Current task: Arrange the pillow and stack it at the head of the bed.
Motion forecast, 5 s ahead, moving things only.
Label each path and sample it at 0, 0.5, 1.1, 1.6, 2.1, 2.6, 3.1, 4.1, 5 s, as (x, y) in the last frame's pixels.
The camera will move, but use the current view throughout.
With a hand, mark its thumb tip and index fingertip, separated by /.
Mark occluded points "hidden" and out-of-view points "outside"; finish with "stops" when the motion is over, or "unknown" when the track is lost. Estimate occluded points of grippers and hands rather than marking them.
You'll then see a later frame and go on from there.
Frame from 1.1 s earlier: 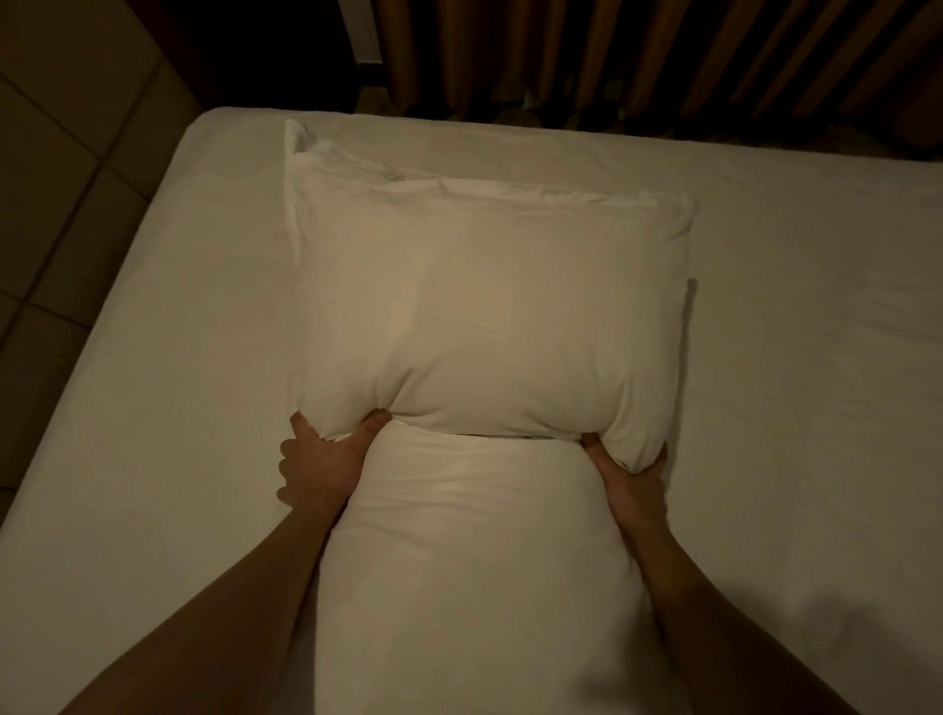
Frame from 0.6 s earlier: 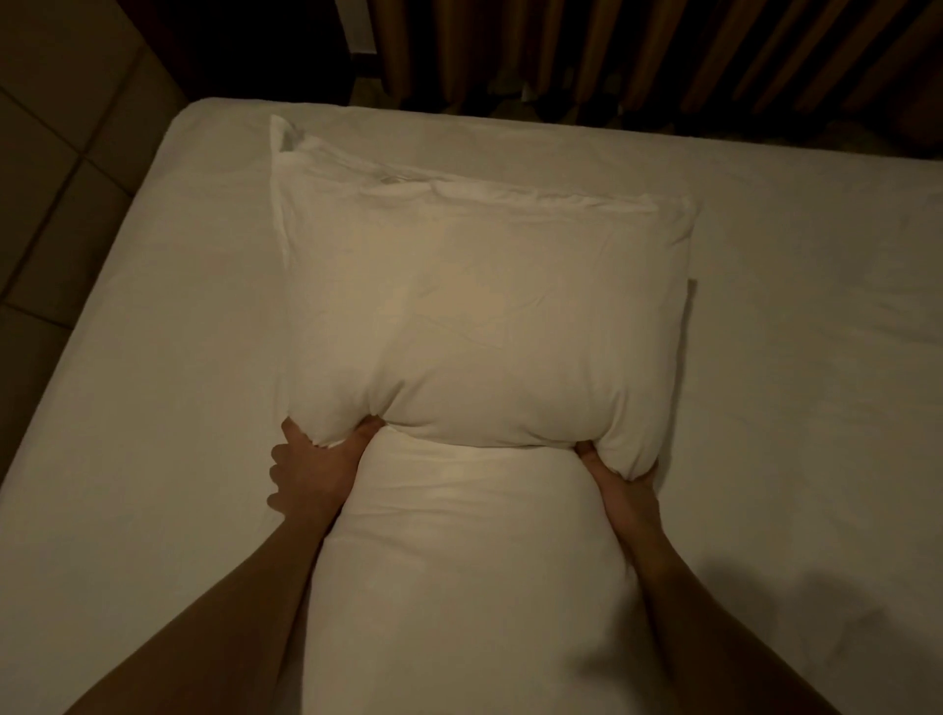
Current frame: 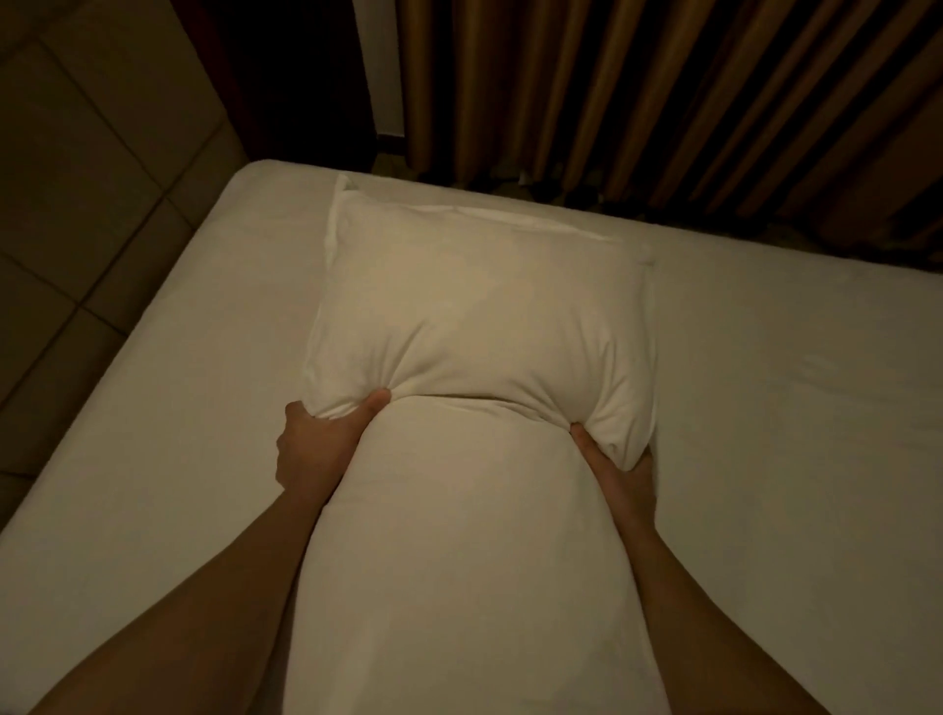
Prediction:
white pillow: (474, 427) (186, 388) (108, 388) outside (16, 412) (24, 401) (94, 391) outside (33, 486)
left hand: (382, 388)/(306, 410) (15, 318)/(2, 357) outside outside outside outside (98, 286)/(112, 247) outside outside
right hand: (572, 426)/(638, 434) (280, 376)/(418, 383) (186, 374)/(312, 389) (21, 374)/(111, 300) outside/(22, 338) (69, 340)/(146, 289) (113, 436)/(200, 393) (103, 490)/(233, 450) (70, 517)/(262, 486)

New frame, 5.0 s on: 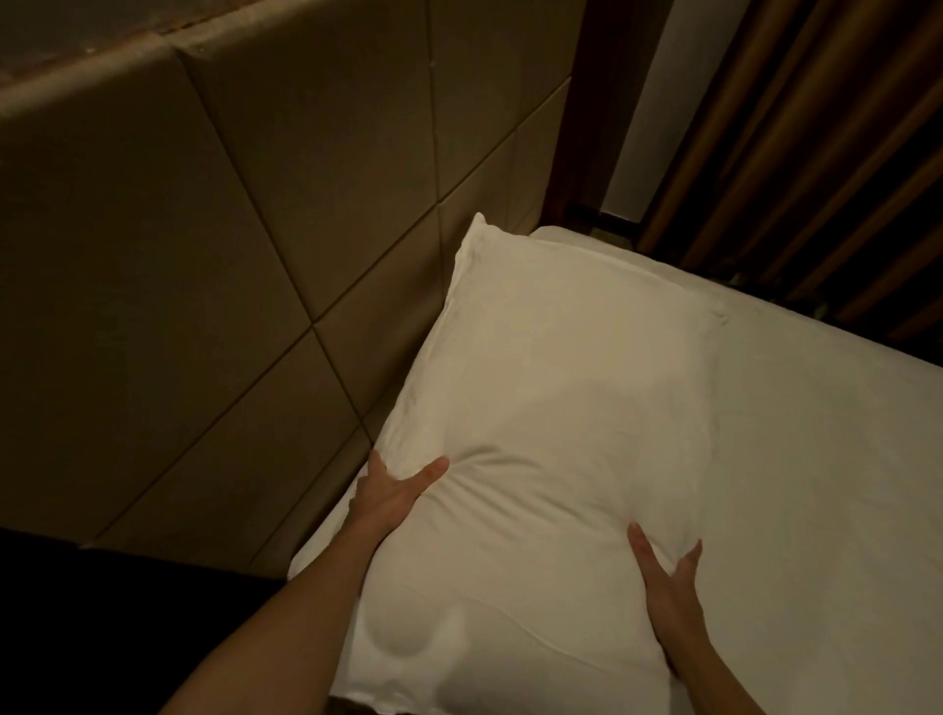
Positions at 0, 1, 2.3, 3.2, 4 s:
white pillow: (533, 475) (518, 424) (547, 380) (554, 388) (548, 378)
left hand: (447, 456)/(383, 448) (441, 368)/(368, 376) (531, 330)/(520, 291) (530, 347)/(517, 308) (533, 341)/(497, 293)
right hand: (636, 520)/(696, 534) (596, 460)/(651, 503) (602, 353)/(611, 320) (573, 526)/(548, 465) (675, 337)/(694, 318)

